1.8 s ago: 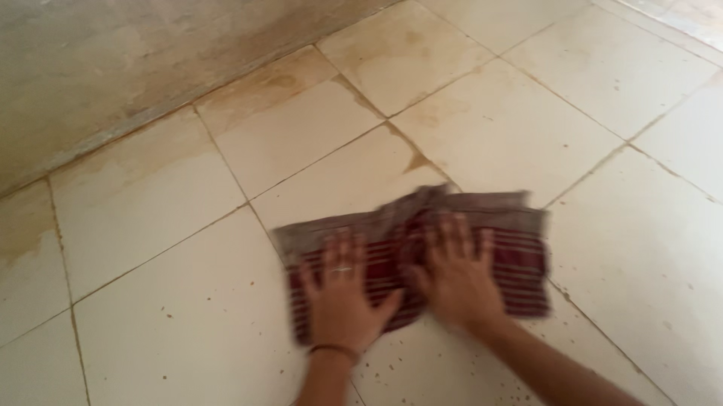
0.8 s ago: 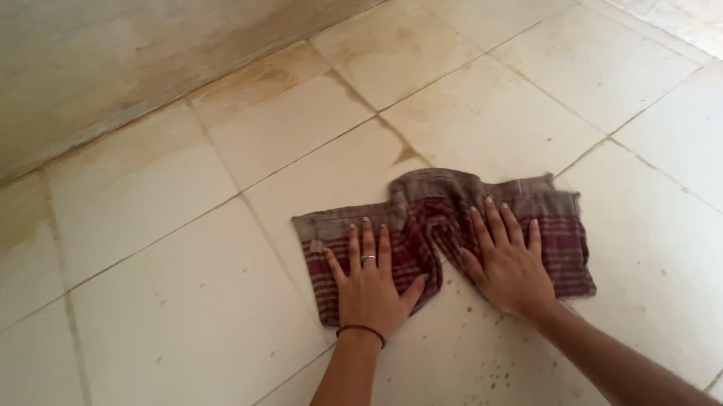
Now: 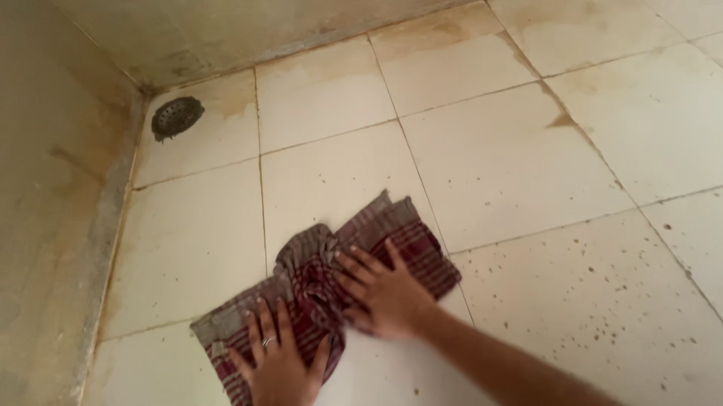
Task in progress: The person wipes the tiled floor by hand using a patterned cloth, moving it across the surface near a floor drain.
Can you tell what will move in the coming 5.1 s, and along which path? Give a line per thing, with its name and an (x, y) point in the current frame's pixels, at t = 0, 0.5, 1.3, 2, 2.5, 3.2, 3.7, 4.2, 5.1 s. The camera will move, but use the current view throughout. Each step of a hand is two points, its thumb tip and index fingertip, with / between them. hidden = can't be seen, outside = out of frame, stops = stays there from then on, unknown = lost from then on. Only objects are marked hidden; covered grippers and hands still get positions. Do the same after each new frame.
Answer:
maroon and gray checkered cloth: (322, 295) (502, 250) (363, 279) (353, 295) (341, 262) (575, 189) (544, 192) (568, 197) (569, 203)
left hand: (326, 335)/(275, 304) (496, 314)/(461, 254) (318, 296)/(274, 278) (350, 318)/(299, 279) (352, 292)/(304, 274) (551, 202)/(511, 158) (541, 194)/(510, 152) (546, 239)/(528, 184) (555, 245)/(513, 194)
right hand: (341, 320)/(334, 274) (537, 239)/(561, 200) (409, 242)/(408, 207) (363, 296)/(364, 255) (353, 250)/(344, 219) (643, 188)/(668, 159) (555, 213)/(574, 187) (577, 211)/(591, 174) (583, 200)/(595, 171)

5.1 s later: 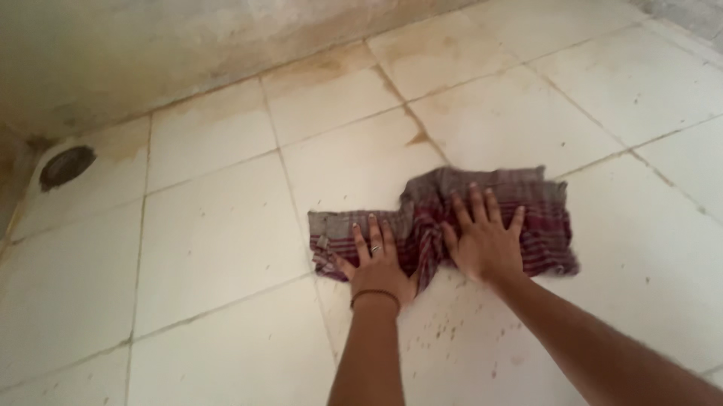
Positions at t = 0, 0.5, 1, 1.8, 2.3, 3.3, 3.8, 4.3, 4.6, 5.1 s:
maroon and gray checkered cloth: (435, 228) (290, 341) outside outside outside outside outside outside outside outside
left hand: (422, 271)/(383, 223) (257, 377)/(201, 341) outside outside outside outside outside outside outside outside
right hand: (447, 223)/(458, 193) (303, 360)/(318, 306) outside outside/(396, 386) outside/(374, 369) outside outside/(560, 365) outside outside outside

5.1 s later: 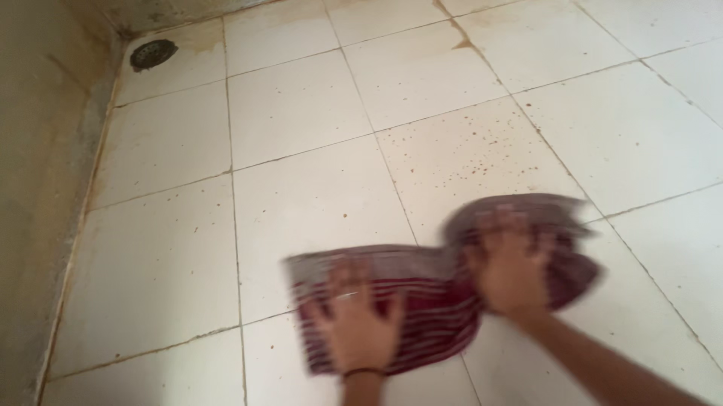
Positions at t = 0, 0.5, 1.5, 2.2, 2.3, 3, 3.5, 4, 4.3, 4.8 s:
maroon and gray checkered cloth: (443, 291) (294, 315) (330, 310) (458, 224) (469, 230) (281, 329) (401, 224) (400, 292) (289, 327) (373, 225)
left hand: (402, 293)/(362, 258) (235, 338)/(175, 331) (287, 307)/(235, 287) (442, 237)/(393, 211) (449, 252)/(404, 220) (244, 339)/(188, 326) (384, 232)/(335, 212) (377, 302)/(337, 263) (280, 337)/(231, 305) (366, 231)/(323, 205)
right hand: (467, 248)/(483, 208) (339, 278)/(324, 245) (355, 306)/(350, 269) (499, 195)/(505, 166) (507, 210)/(516, 180) (308, 328)/(300, 295) (437, 189)/(441, 159) (412, 272)/(422, 236) (303, 329)/(303, 295) (393, 191)/(394, 162)

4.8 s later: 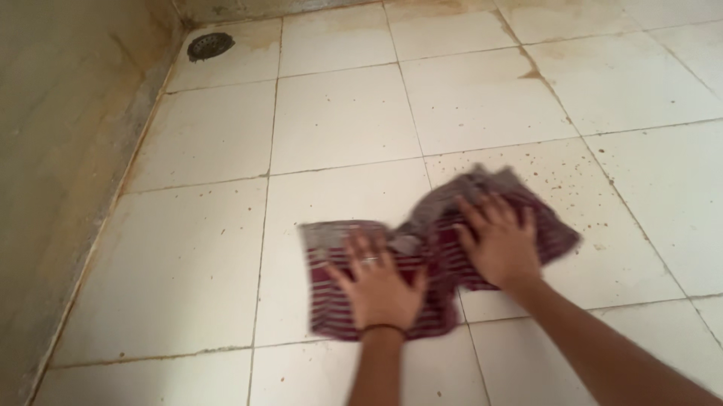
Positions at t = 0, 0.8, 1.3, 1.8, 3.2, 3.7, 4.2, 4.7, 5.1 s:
maroon and gray checkered cloth: (432, 259) (382, 347) (382, 264) (448, 261) (347, 305) (553, 291) (386, 278) (388, 325) (513, 278)
left hand: (426, 266)/(380, 231) (376, 359)/(330, 299) (373, 250)/(319, 213) (449, 282)/(409, 241) (328, 305)/(274, 271) (537, 323)/(493, 263) (364, 269)/(328, 237) (382, 328)/(332, 295) (499, 292)/(454, 250)
right hand: (457, 226)/(460, 195) (400, 338)/(386, 287) (407, 231)/(405, 195) (459, 236)/(461, 205) (383, 291)/(382, 253) (597, 258)/(611, 227) (399, 263)/(402, 223) (410, 311)/(395, 273) (536, 248)/(546, 213)

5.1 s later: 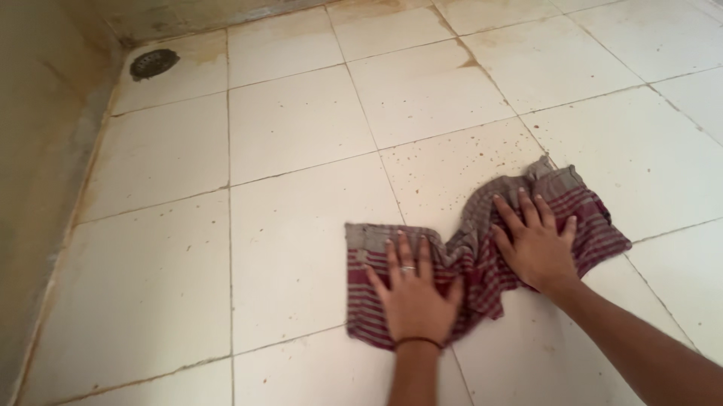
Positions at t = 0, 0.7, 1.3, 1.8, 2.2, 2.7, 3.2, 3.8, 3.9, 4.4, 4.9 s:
maroon and gray checkered cloth: (474, 259) (277, 311) (504, 262) (317, 346) (347, 284) (435, 282) (415, 318) (415, 295) (410, 248) (396, 298) (384, 265)
left hand: (461, 273)/(418, 239) (264, 309)/(215, 296) (497, 284)/(457, 241) (289, 355)/(244, 324) (310, 290)/(257, 272) (411, 314)/(372, 276) (315, 324)/(268, 290) (286, 276)/(292, 268) (261, 260)/(261, 248) (256, 344)/(260, 323) (347, 273)/(311, 241)
right hand: (494, 229)/(500, 195) (302, 311)/(284, 277) (524, 225)/(533, 197) (339, 349)/(328, 304) (394, 239)/(386, 208) (474, 257)/(475, 223) (523, 257)/(541, 216) (536, 213)/(529, 207) (549, 183)/(546, 172) (553, 244)/(534, 237) (425, 252)/(435, 209)

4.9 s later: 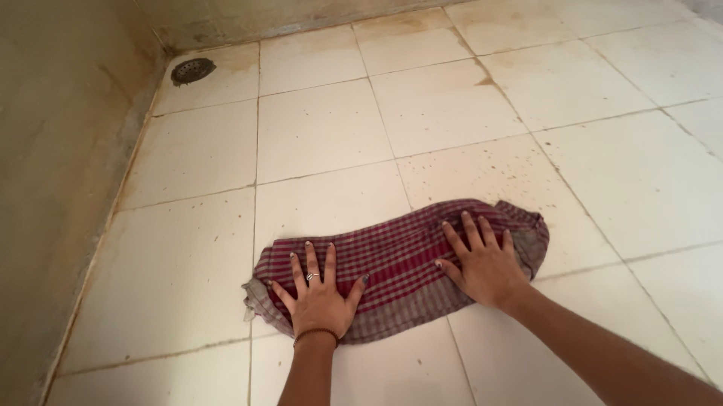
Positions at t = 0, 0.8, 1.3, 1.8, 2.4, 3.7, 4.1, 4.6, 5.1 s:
maroon and gray checkered cloth: (398, 271) (342, 283) (519, 299) (333, 315) (317, 265) (314, 333) (319, 299) (403, 221) (399, 219)
left hand: (362, 277)/(329, 245) (322, 303)/(265, 287) (503, 323)/(458, 275) (302, 322)/(250, 299) (289, 272)/(241, 257) (296, 350)/(248, 317) (324, 305)/(272, 283) (414, 230)/(378, 203) (405, 230)/(376, 202)
right hand: (437, 260)/(447, 221) (401, 265)/(395, 226) (555, 309)/(570, 268) (367, 315)/(379, 271) (351, 256)/(361, 218) (334, 350)/(335, 294) (355, 292)/(344, 253) (420, 214)/(424, 176) (413, 211)/(421, 183)

